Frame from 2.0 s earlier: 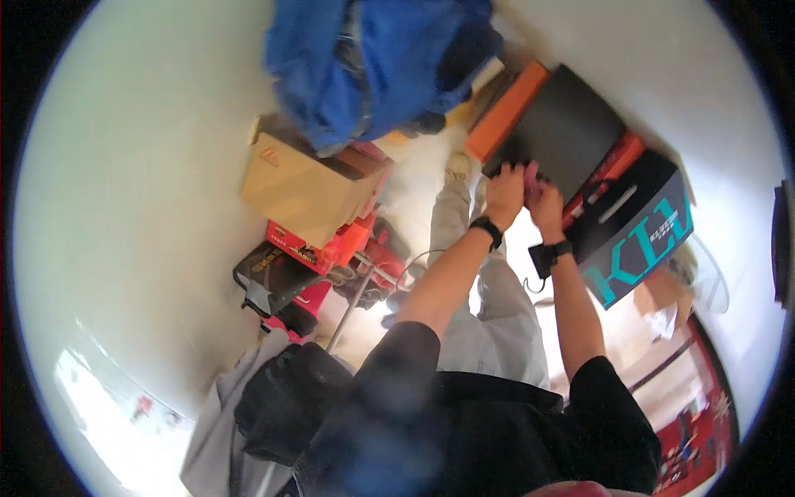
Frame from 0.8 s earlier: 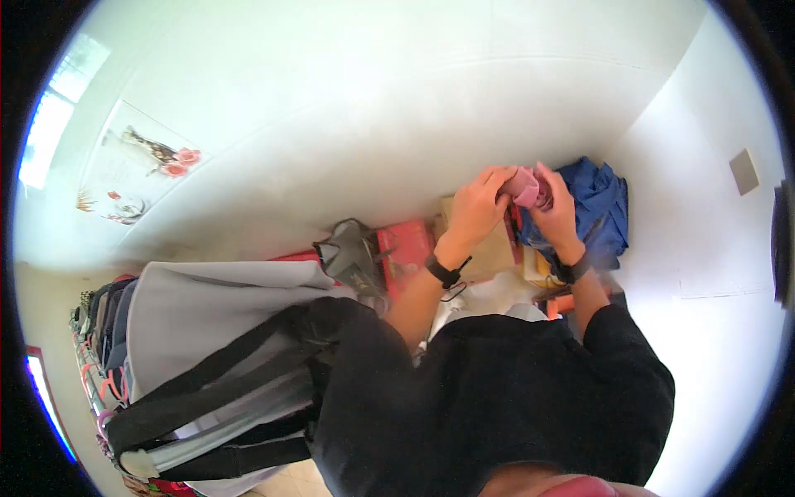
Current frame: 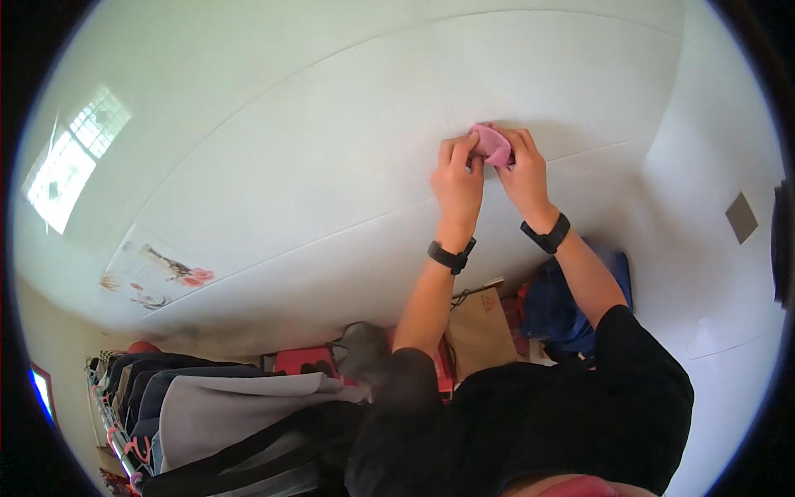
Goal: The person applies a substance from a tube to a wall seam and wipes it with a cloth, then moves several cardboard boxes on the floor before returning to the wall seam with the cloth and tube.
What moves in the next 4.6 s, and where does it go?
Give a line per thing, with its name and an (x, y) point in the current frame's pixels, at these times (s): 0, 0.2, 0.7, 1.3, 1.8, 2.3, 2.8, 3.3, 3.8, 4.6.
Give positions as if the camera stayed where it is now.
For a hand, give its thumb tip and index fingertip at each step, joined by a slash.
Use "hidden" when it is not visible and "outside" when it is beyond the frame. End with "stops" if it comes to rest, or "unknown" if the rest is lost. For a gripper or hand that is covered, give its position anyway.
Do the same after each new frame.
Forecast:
pink cloth: (492, 145) (510, 178) (474, 221) (358, 128) (234, 166) (262, 274) (349, 227) (297, 256) (382, 263) (505, 332)
left hand: (475, 154)/(475, 137) (494, 182)/(495, 168) (463, 228)/(462, 212) (343, 139)/(339, 127) (241, 178)/(229, 174) (268, 273)/(264, 270) (340, 237)/(332, 226) (304, 254)/(297, 251) (380, 266)/(373, 261) (454, 365)/(443, 362)
right hand: (495, 153)/(494, 130) (511, 183)/(513, 164) (483, 222)/(478, 206) (378, 129)/(363, 108) (246, 163)/(225, 153) (272, 265)/(257, 257) (356, 231)/(342, 216) (307, 252)/(295, 243) (392, 261)/(388, 254) (508, 331)/(508, 328)

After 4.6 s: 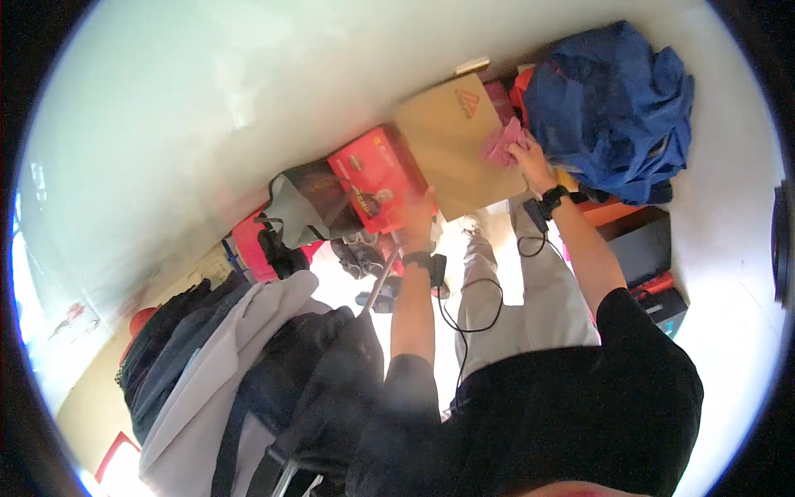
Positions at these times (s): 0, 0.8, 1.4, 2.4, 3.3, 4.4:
pink cloth: (504, 143) (527, 235) (550, 284) (528, 254) (438, 241) (429, 285)
brown shoebox with red triangle logo: (457, 145) (488, 218) (524, 252) (526, 289) stops
brown shoebox with black calligraphy: hidden (454, 158) (482, 217) (505, 264) stops
tan shoebox with orange stripe: hidden hidden hidden (484, 214) (484, 214) (444, 257)
left hand: (436, 191)/(420, 187) (486, 255)/(468, 240) (508, 298)/(496, 272) (480, 238)/(475, 228) (449, 237)/(443, 222) (425, 257)/(416, 251)
right hand: (510, 143)/(509, 137) (528, 242)/(530, 222) (549, 285)/(557, 268) (527, 255)/(530, 248) (537, 219)/(541, 205) (487, 222)/(491, 211)

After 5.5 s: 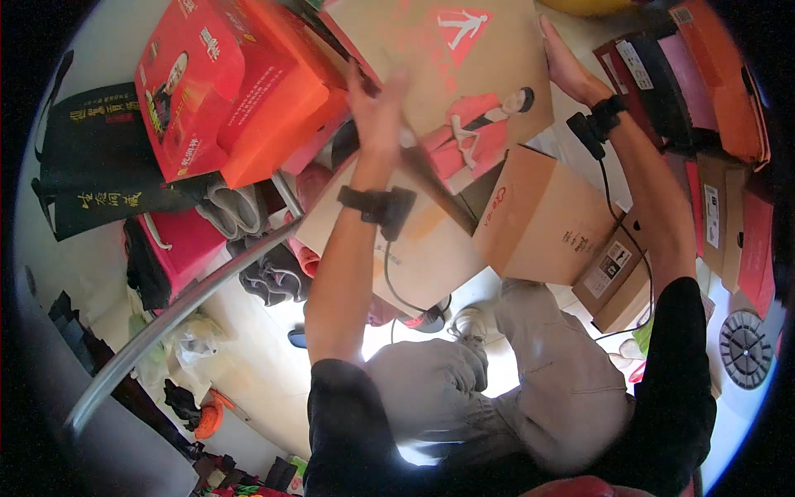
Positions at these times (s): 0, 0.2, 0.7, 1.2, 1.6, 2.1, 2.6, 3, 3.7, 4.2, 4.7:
brown shoebox with black calligraphy: (544, 221) (544, 221) (544, 221) (544, 221) (544, 221) (544, 221) (560, 232) (498, 197) (453, 101) (391, 25) outside
brown shoebox picturing a woman in red: (453, 81) (422, 81) (684, 246) (642, 360) (609, 364) (601, 344) stops
left hand: (393, 72)/(353, 60) (334, 64)/(302, 42) (715, 126)/(631, 31) (634, 357)/(626, 309) (654, 344)/(642, 334) (531, 154)/(502, 123) (532, 202)/(492, 144) (453, 205)/(388, 138) (407, 204)/(386, 192) (408, 103)/(423, 102) (397, 61)/(365, 46)
right hand: (535, 15)/(504, 21) (548, 15)/(519, 11) (768, 249)/(756, 215) (665, 405)/(663, 388) (609, 385)/(592, 374) (643, 368)/(653, 360) (589, 277)/(589, 262) (567, 253)/(554, 243) (517, 168)/(525, 108) (483, 40)/(477, 32) (446, 7)/(439, 3)

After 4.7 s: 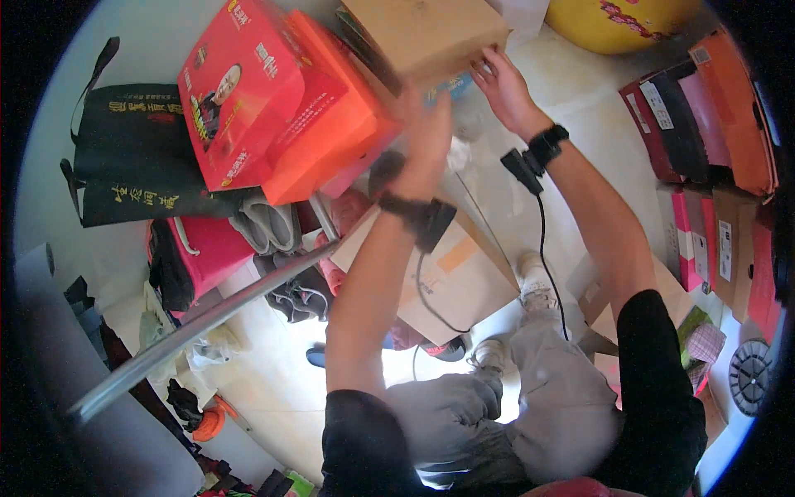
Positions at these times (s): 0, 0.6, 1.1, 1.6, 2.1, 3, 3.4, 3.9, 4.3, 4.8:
brown shoebox with red triangle logo: (621, 308) (621, 308) (621, 308) (621, 308) (621, 308) (621, 308) (621, 308) (621, 308) (640, 303) (618, 258)
brown shoebox with black calligraphy: (425, 31) (442, 51) stops
tan shoebox with orange stripe: (441, 273) (441, 273) (424, 257) (427, 259) (492, 232) (434, 6) outside outside stops
left hand: (443, 96)/(412, 78) (405, 185)/(414, 168) (398, 300)/(395, 290) (393, 296)/(414, 286) (451, 306)/(444, 268) (437, 112)/(391, 86) (381, 39)/(345, 25) (523, 167)/(525, 153) (609, 275)/(603, 258) (564, 245)/(551, 241)
right hand: (490, 47)/(482, 41) (505, 100)/(496, 102) (483, 253)/(481, 220) (484, 246)/(480, 216) (585, 247)/(561, 207) (547, 58)/(558, 31) (465, 5)/outside (718, 229)/(706, 209) (669, 322)/(667, 328) (670, 244)/(668, 243)

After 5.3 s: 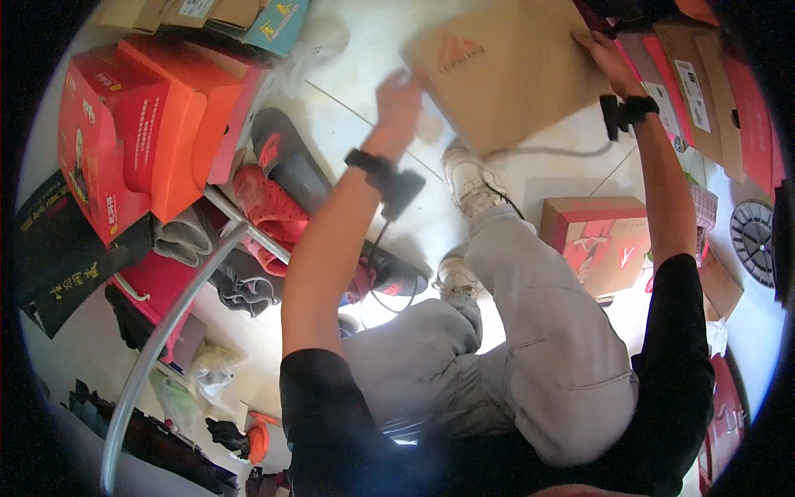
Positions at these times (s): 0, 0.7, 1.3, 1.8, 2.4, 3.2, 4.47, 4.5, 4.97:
brown shoebox with red triangle logo: (509, 75) (407, 73) outside hidden outside hidden hidden hidden hidden
brown shoebox picturing a woman in red: (596, 242) (596, 242) (596, 242) (596, 242) (596, 242) (579, 241) (443, 70) (446, 68) (463, 46)
left hand: (422, 71)/(414, 71) (314, 74)/(300, 64) (207, 35)/(167, 7) unknown
right hand: (576, 36)/(572, 32) (515, 73)/(497, 68) (575, 36)/(526, 17) outside outside (609, 264)/(604, 270) (536, 107)/(516, 99) (539, 107)/(519, 98) (543, 126)/(534, 97)

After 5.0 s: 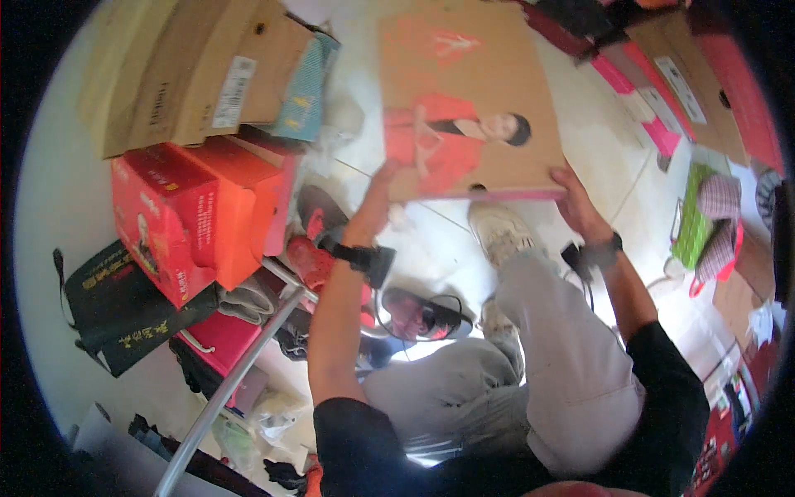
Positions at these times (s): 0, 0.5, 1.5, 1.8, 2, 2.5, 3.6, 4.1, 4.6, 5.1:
pink cloth: (412, 317) (412, 317) (412, 317) (412, 317) (412, 317) (417, 309) (411, 212) (625, 290) hidden hidden
brown shoebox picturing a woman in red: (470, 102) (383, 60) hidden hidden hidden hidden hidden (76, 71) stops
left hand: (389, 156)/(408, 166) (353, 279)/(319, 210) unknown
right hand: (550, 168)/(542, 137) (631, 192)/(577, 117) unknown

